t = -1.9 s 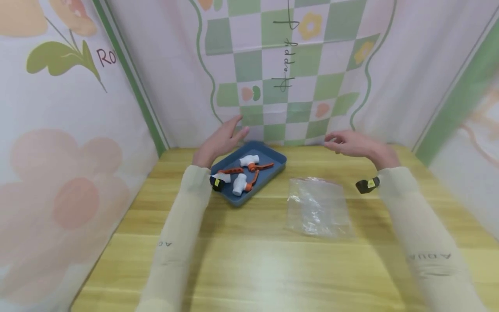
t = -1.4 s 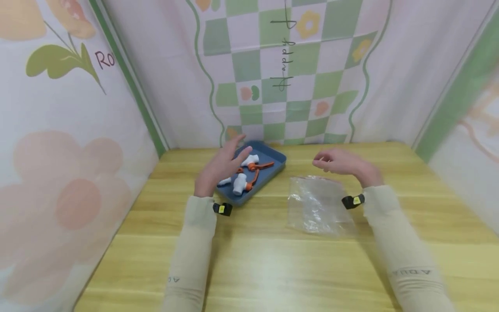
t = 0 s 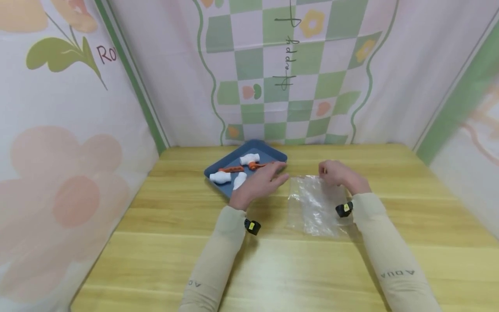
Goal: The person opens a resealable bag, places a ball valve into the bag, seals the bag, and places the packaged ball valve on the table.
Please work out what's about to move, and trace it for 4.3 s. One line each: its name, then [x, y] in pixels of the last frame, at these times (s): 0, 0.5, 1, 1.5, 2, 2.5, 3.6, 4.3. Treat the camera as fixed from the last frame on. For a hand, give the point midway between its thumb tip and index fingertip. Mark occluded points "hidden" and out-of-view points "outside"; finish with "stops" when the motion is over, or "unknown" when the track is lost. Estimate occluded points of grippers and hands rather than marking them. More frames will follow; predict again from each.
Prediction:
clear resealable bag: [318, 205] [315, 202] [300, 194] [296, 193] [300, 196] [299, 193] stops
clear resealable bag: [320, 208] [316, 208] [307, 204] [305, 206] [305, 207] [302, 209] [303, 222] [303, 222]
right hand: [332, 177] [322, 166] [310, 157] [307, 159] [309, 163] [319, 159] [314, 163] [314, 175]

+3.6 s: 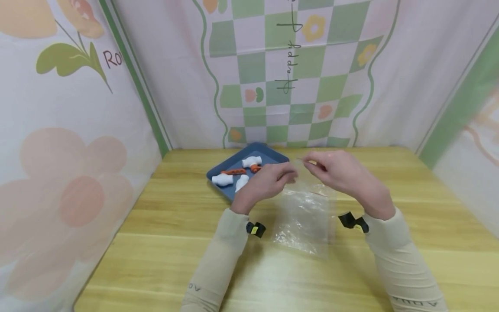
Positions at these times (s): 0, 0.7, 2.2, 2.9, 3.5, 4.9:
clear resealable bag: [301, 192] [300, 195] [308, 179] [308, 178] [307, 178] [299, 173]
left hand: [307, 176] [299, 179] [323, 176] [312, 176] [312, 178] [308, 171]
right hand: [315, 165] [316, 178] [312, 164] [310, 165] [310, 164] [309, 170]

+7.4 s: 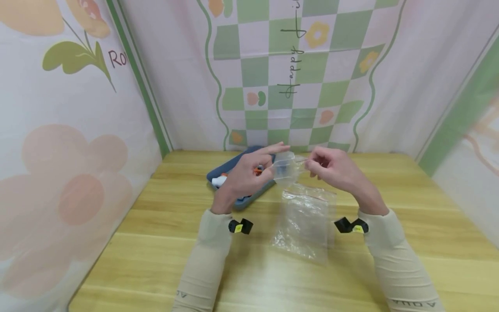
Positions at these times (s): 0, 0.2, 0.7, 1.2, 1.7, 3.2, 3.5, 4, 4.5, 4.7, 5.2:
clear resealable bag: [290, 170] [287, 168] [291, 161] stops
white ball valve with orange handle: [244, 188] [244, 188] [244, 188] [244, 188] [244, 188] [244, 188] [244, 188] [246, 187] [247, 185] [248, 184] [249, 170]
left hand: [278, 172] [282, 169] [287, 158] [293, 162] [287, 162] [260, 175] [260, 176] [259, 181] [258, 184] [258, 181] [260, 172]
right hand: [317, 165] [314, 165] [310, 159] [304, 165] stops

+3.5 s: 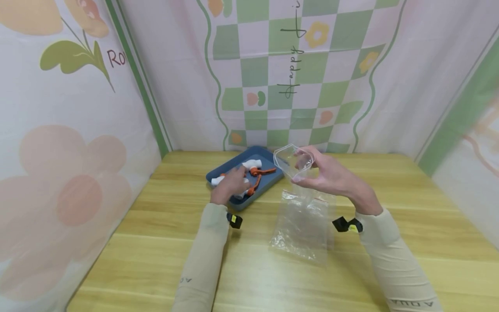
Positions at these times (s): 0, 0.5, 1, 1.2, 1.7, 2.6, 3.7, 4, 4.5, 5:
clear resealable bag: [295, 165] [295, 165] [296, 163] [296, 163] [294, 164] [288, 169] [286, 182] [282, 178] [279, 170] [278, 169]
white ball valve with orange handle: [245, 189] [245, 188] [247, 187] [246, 186] [248, 173] [256, 144] [284, 171] [279, 166] [273, 157] [273, 155]
left hand: [260, 177] [259, 182] [258, 185] [258, 182] [260, 172] [266, 147] [288, 162] [281, 158] [274, 152] [274, 149]
right hand: [305, 168] [305, 168] [306, 167] [306, 167] [304, 168] [301, 176] [294, 180] [290, 176] [291, 165] [295, 162]

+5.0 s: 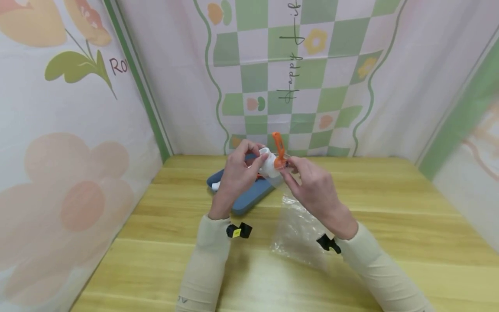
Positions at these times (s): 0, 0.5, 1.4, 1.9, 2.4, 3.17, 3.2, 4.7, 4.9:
clear resealable bag: [278, 175] [278, 177] [285, 181] [290, 186] [293, 189] [291, 192] [290, 192] [288, 204] [292, 206]
white ball valve with orange handle: [272, 162] [275, 164] [278, 169] [283, 174] [292, 194] [284, 197] [284, 197] [284, 211] [287, 211]
left hand: [273, 156] [276, 158] [282, 160] [285, 160] [289, 165] [282, 177] [281, 177] [296, 182] [299, 184]
right hand: [294, 168] [293, 164] [301, 169] [306, 164] [310, 162] [313, 169] [313, 169] [302, 186] [304, 191]

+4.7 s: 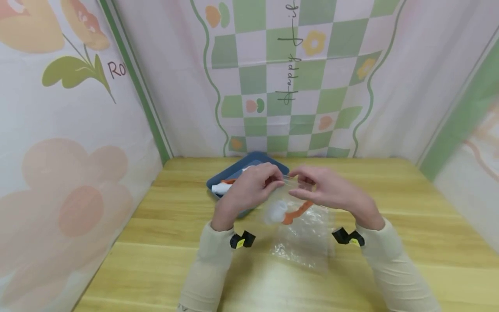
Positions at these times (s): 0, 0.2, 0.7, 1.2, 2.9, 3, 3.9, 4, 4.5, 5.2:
clear resealable bag: [287, 206] [290, 208] [295, 209] [301, 210] [293, 209] [293, 210] [292, 212] [292, 212] [293, 211] [290, 209]
white ball valve with orange handle: [282, 213] [285, 213] [289, 214] [298, 213] [286, 214] [285, 214] [285, 217] [285, 217] [285, 216] [282, 214]
right hand: [301, 188] [302, 193] [308, 193] [311, 190] [302, 189] stops

